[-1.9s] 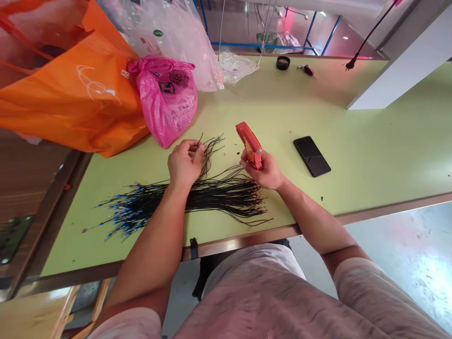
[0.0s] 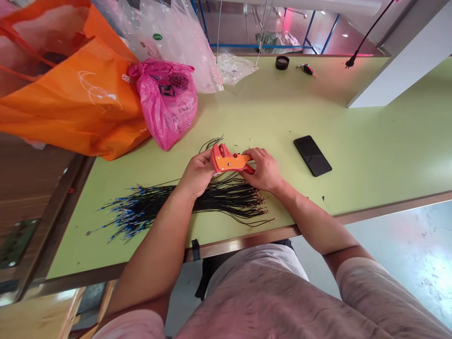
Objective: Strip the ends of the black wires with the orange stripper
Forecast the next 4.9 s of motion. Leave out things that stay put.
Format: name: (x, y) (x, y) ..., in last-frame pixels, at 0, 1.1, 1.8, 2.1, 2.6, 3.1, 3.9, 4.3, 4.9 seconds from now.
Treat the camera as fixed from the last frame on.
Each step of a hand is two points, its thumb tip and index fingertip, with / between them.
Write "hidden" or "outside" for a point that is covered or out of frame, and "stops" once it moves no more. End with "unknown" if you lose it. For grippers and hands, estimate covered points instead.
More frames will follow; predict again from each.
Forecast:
orange wire stripper: (232, 161) (227, 170) (227, 170) (226, 171) (228, 172) (265, 130) (270, 149) (274, 153) (274, 153)
left hand: (232, 159)/(226, 159) (230, 170)/(225, 165) (232, 172)/(226, 168) (230, 173)/(225, 168) (232, 174)/(226, 170) (230, 163)/(226, 158) (228, 163)/(226, 164) (232, 163)/(230, 163) (229, 160)/(230, 162)
right hand: (238, 170)/(241, 159) (241, 170)/(239, 159) (241, 173)/(239, 162) (241, 172)/(239, 162) (244, 172)/(243, 169) (258, 145)/(264, 146) (272, 157)/(278, 151) (245, 157)/(239, 154) (252, 161)/(248, 160)

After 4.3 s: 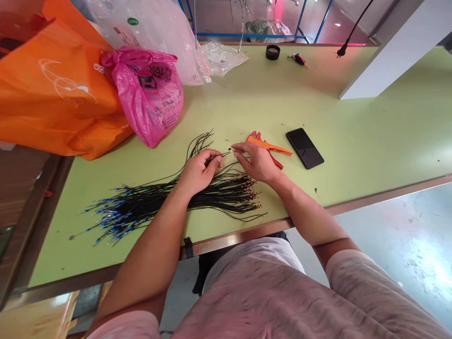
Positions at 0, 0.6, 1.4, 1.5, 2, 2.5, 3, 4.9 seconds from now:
left hand: (223, 159)/(221, 159) (220, 156)/(221, 158) (227, 159)/(224, 160) (228, 161)/(226, 162) (226, 158)/(225, 161) (221, 155)/(220, 157) (214, 163)/(200, 143) unknown
right hand: (237, 152)/(231, 150) (244, 156)/(240, 155) (232, 160)/(233, 162) (231, 160)/(232, 159) (237, 159)/(233, 151) (231, 163)/(232, 164) (235, 165)/(234, 167) (229, 158)/(230, 160)

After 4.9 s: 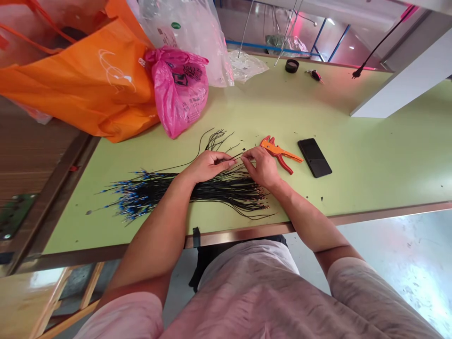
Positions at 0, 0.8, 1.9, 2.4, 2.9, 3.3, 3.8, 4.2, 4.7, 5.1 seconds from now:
right hand: (243, 157)/(243, 160) (232, 162)/(236, 165) (238, 178)/(239, 179) (237, 164)/(239, 163) (248, 159)/(250, 156) (244, 163)/(248, 159) (242, 158)/(247, 153) (241, 177)/(242, 178) (248, 160)/(248, 163) (255, 169)/(254, 172)

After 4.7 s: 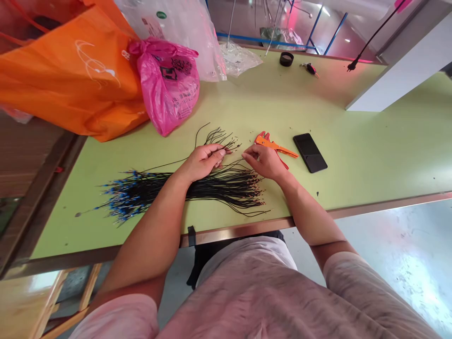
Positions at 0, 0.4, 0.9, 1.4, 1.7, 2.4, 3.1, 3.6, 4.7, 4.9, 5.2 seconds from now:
right hand: (243, 156)/(243, 160) (250, 166)/(249, 169) (251, 157)/(247, 155) (246, 153)/(247, 155) (241, 155)/(240, 158) (244, 149)/(245, 151) (242, 148)/(244, 148) (235, 155)/(237, 148) (244, 156)/(242, 161) (235, 156)/(237, 157) (237, 149)/(243, 147)

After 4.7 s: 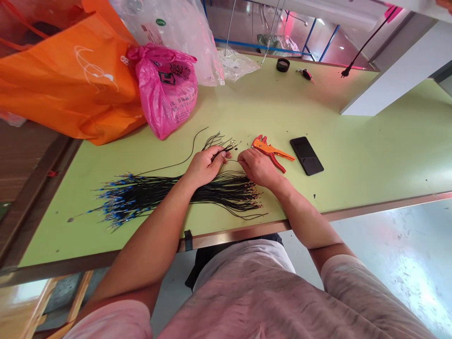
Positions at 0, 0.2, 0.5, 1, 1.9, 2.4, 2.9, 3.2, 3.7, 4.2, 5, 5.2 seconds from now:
large bundle of black wires with blue tips: (179, 191) (179, 191) (179, 191) (179, 191) (179, 191) (179, 191) (179, 191) (179, 191) (178, 190) (178, 187) (172, 175) (170, 174)
small bunch of black wires: (219, 153) (221, 157) (220, 155) (218, 151) (217, 150) (223, 159) (220, 153) (220, 157) (225, 165) (227, 166) hidden hidden
left hand: (229, 153)/(229, 156) (231, 157)/(232, 160) (229, 155)/(231, 159) (226, 151)/(228, 155) (227, 150)/(225, 154) (233, 162)/(232, 162) (228, 156)/(228, 158) (229, 159)/(226, 165) (233, 171)/(230, 173) (229, 186)/(233, 166) (221, 153)/(216, 148) (219, 149)/(213, 144)
right hand: (241, 160)/(240, 164) (232, 159)/(234, 161) (234, 152)/(240, 150) (235, 169)/(236, 171) (234, 171)/(235, 172) (233, 158)/(235, 160) (236, 182)/(236, 179) (224, 204)/(230, 175) (237, 191)/(235, 182) (232, 173)/(232, 170) (286, 137)/(280, 155) (251, 153)/(255, 159)

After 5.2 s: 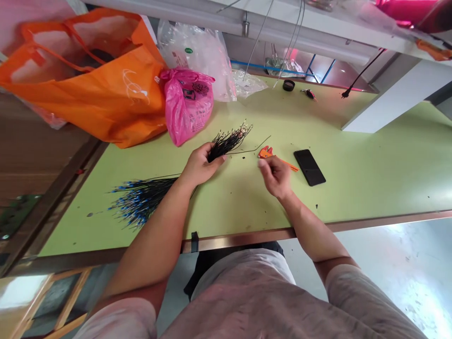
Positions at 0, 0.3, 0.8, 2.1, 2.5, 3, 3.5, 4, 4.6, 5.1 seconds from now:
orange wire stripper: (275, 158) (275, 158) (275, 158) (275, 158) (275, 158) (275, 158) (275, 158) (275, 158) (284, 129) (251, 151)
large bundle of black wires with blue tips: (184, 178) (189, 184) (189, 186) (188, 188) (190, 190) (188, 190) (185, 194) stops
left hand: (229, 157)/(223, 153) (239, 172)/(233, 166) (237, 164)/(232, 173) (240, 172)/(236, 174) (237, 164)/(232, 167) (235, 164)/(230, 169) (233, 163)/(232, 165) (234, 162)/(230, 172) (237, 165)/(232, 169) (238, 169)/(233, 172)
right hand: (259, 162)/(262, 168) (252, 157)/(253, 161) (248, 161)/(250, 167) (244, 175)/(248, 172) (248, 188)/(250, 183) (246, 174)/(247, 174) (232, 207)/(232, 211) (277, 173)/(284, 159) (278, 150)/(274, 146) (253, 175)/(250, 160)

